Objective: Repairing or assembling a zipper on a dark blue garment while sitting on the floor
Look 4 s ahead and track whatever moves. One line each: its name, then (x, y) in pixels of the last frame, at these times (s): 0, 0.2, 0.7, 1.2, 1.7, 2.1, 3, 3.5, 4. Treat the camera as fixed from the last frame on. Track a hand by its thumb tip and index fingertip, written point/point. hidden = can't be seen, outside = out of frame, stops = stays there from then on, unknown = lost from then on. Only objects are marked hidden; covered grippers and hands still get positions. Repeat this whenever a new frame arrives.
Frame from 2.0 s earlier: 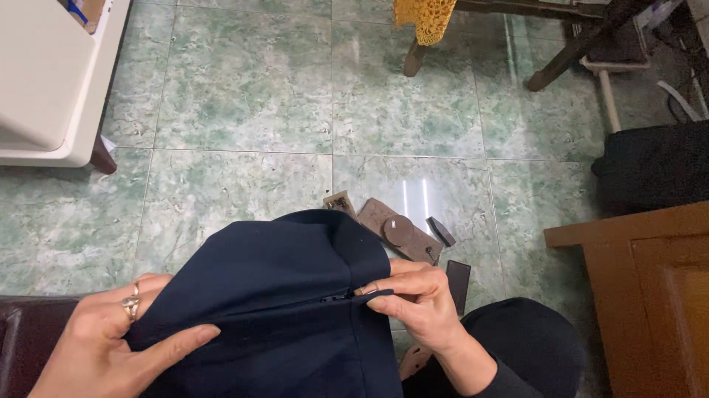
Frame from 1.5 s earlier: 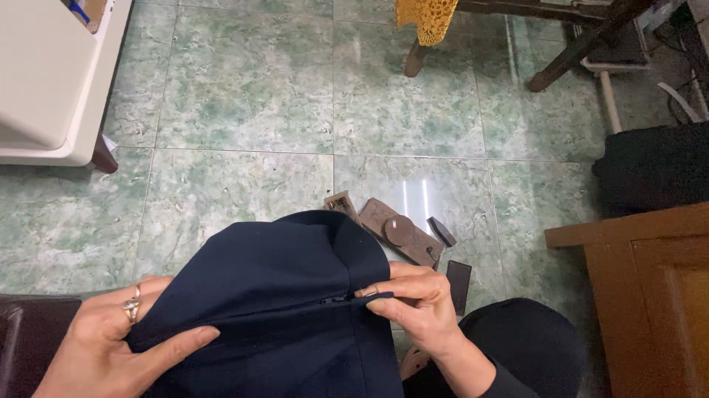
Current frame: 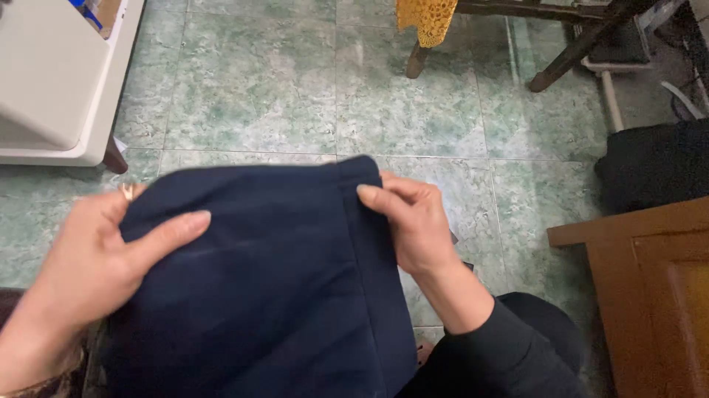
dark blue garment: (257, 282) (259, 275) (200, 335) (238, 343) (230, 342) (229, 346) (200, 323) (203, 322) (206, 319)
left hand: (196, 230)/(198, 224) (185, 218)/(193, 219) (196, 361)/(187, 348) (197, 217)/(200, 231) (263, 392)/(226, 330) outside (312, 366)/(273, 312) stops
right hand: (366, 196)/(364, 203) (366, 169)/(369, 187) (285, 317)/(335, 312) (262, 287)/(284, 290) (287, 285)/(285, 291) (289, 295)/(295, 302) (290, 306)/(275, 299) (290, 304)/(276, 295) (291, 297)/(283, 292)

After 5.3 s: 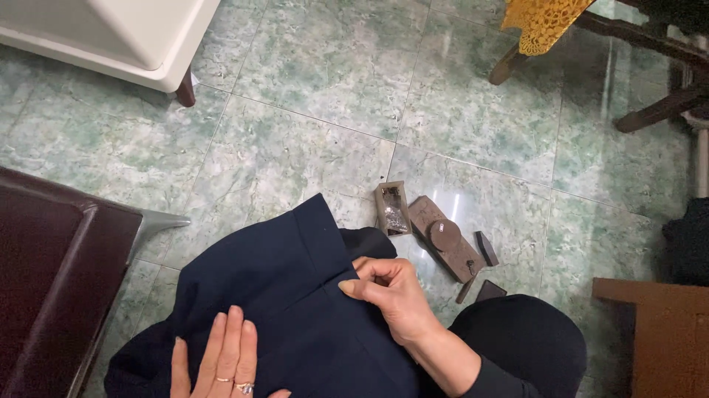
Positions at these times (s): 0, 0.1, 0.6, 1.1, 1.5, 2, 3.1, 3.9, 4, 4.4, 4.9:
dark blue garment: (275, 307) (275, 307) (266, 315) (262, 315) (288, 345) (297, 350) (309, 342) (304, 330) (303, 329) (316, 308) (305, 295)
left hand: (289, 381)/(251, 324) (288, 383)/(249, 325) (290, 370)/(291, 363) (329, 345)/(332, 336) (335, 282)/(344, 274) (330, 333)/(313, 297) (325, 316)/(320, 297) (332, 302)/(334, 280) (337, 297)/(346, 267) (328, 330)/(316, 305) (326, 322)/(321, 331)
right hand: (344, 291)/(355, 300) (343, 291)/(354, 301) (356, 311)/(361, 312) (356, 316)/(361, 316) (350, 321)/(354, 321) (346, 332)/(349, 331) (344, 316)/(358, 291) (352, 309)/(350, 308) (357, 305)/(355, 306) (376, 298)/(376, 296) (384, 310)/(386, 302)

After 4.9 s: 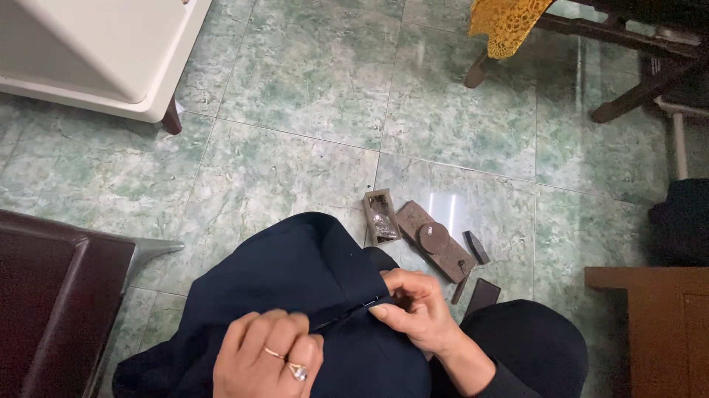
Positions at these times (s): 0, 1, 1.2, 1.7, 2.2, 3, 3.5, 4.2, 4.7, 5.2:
dark blue garment: (294, 304) (304, 283) (298, 278) (315, 312) (301, 323) (309, 353) (317, 376) (289, 257) (322, 385) (322, 386)
left hand: (315, 328)/(310, 338) (345, 329)/(338, 311) (350, 335)/(335, 325) (303, 333)/(290, 317) (199, 378)/(175, 379) (380, 294)/(338, 301) (352, 335)/(340, 324) (340, 364)/(321, 367) (347, 337)/(330, 335) (347, 336)/(327, 337)
right hand: (373, 312)/(374, 304) (364, 317)/(361, 311) (367, 323)/(362, 316) (373, 290)/(374, 288) (372, 272)/(368, 269) (369, 347)/(373, 341) (368, 344)/(374, 335) (374, 354)/(369, 337) (368, 340)/(387, 337) (371, 343)/(387, 341)

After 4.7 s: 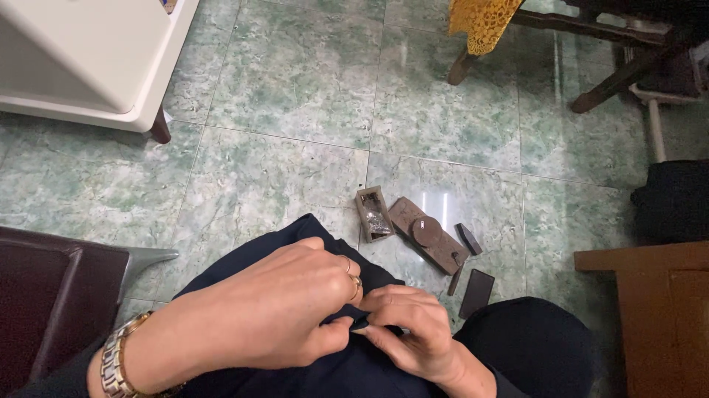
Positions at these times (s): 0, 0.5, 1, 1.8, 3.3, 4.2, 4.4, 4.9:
dark blue garment: (316, 374) (315, 375) (317, 371) (303, 357) (303, 342) (281, 297) (281, 292) (275, 288)
left hand: (337, 325)/(322, 325) (337, 324)/(318, 326) (338, 323)/(321, 323) (339, 323)/(334, 312) (340, 299)/(338, 289) (305, 323)/(274, 334) (314, 321)/(297, 328) (330, 310)/(341, 295)
right hand: (360, 329)/(377, 324) (363, 332)/(378, 328) (361, 334)/(367, 331) (353, 330)/(361, 332) (354, 309)/(362, 311) (354, 286)/(368, 295) (355, 287)/(368, 294) (360, 284)/(374, 291)

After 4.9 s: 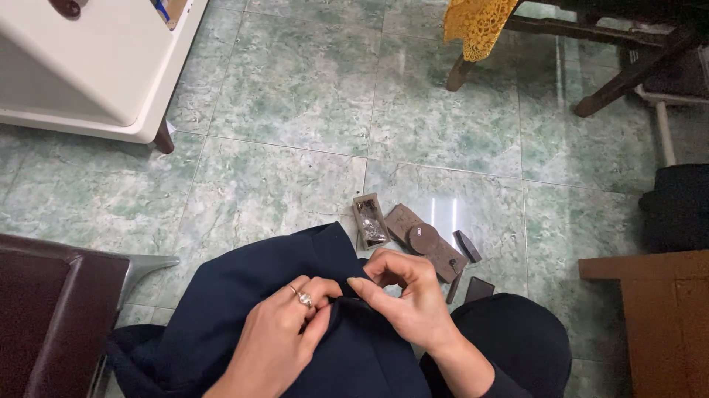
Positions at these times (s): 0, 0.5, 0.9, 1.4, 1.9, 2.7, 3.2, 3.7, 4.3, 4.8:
dark blue garment: (271, 290) (267, 282) (268, 287) (262, 288) (263, 290) (259, 299) (274, 299) (312, 322) (428, 288) (460, 314)
left hand: (326, 312)/(337, 297) (331, 306)/(339, 297) (328, 305)/(333, 293) (329, 313)/(332, 308) (300, 327)/(308, 310) (366, 310)/(376, 231) (368, 266)/(388, 233) (362, 248)/(379, 239) (464, 120)/(465, 145) (518, 189)/(518, 188)
right hand: (355, 286)/(368, 293) (358, 280)/(369, 288) (359, 279)/(368, 285) (360, 278)/(370, 285) (358, 281)/(372, 290) (399, 233)/(406, 242) (403, 242)/(406, 249) (394, 256)/(380, 225) (497, 241)/(488, 255) (570, 230)/(572, 257)

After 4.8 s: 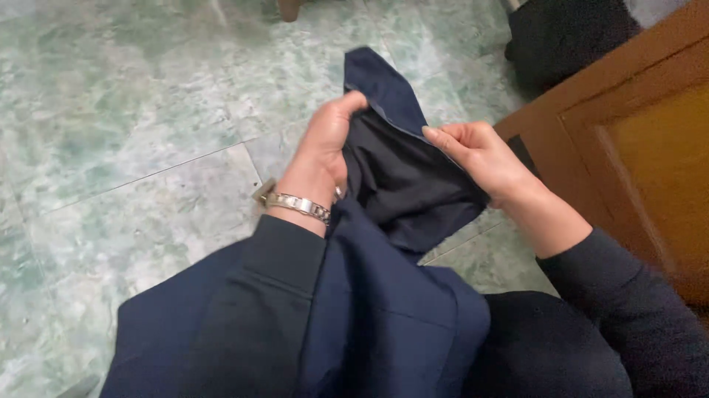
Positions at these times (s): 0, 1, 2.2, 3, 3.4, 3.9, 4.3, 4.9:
dark blue garment: (360, 265) (353, 240) (361, 242) (350, 244) (346, 242) (345, 248) (348, 258) (350, 233)
small metal hook fastener: (368, 196) (368, 196) (368, 196) (368, 196) (375, 195) (383, 194) (381, 192) (369, 215)
left hand: (370, 108)/(372, 107) (325, 207)/(333, 213) (345, 196)/(345, 201) (351, 208)/(344, 210) (348, 199)/(339, 203) (348, 208)/(339, 208) (347, 217)/(351, 200) (361, 201)/(368, 188)
right hand: (428, 135)/(438, 164) (343, 199)/(349, 179) (365, 172)/(364, 173) (354, 193)/(358, 195) (375, 166)/(372, 168) (384, 184)/(387, 179) (380, 181)/(382, 176) (376, 184)/(376, 189)

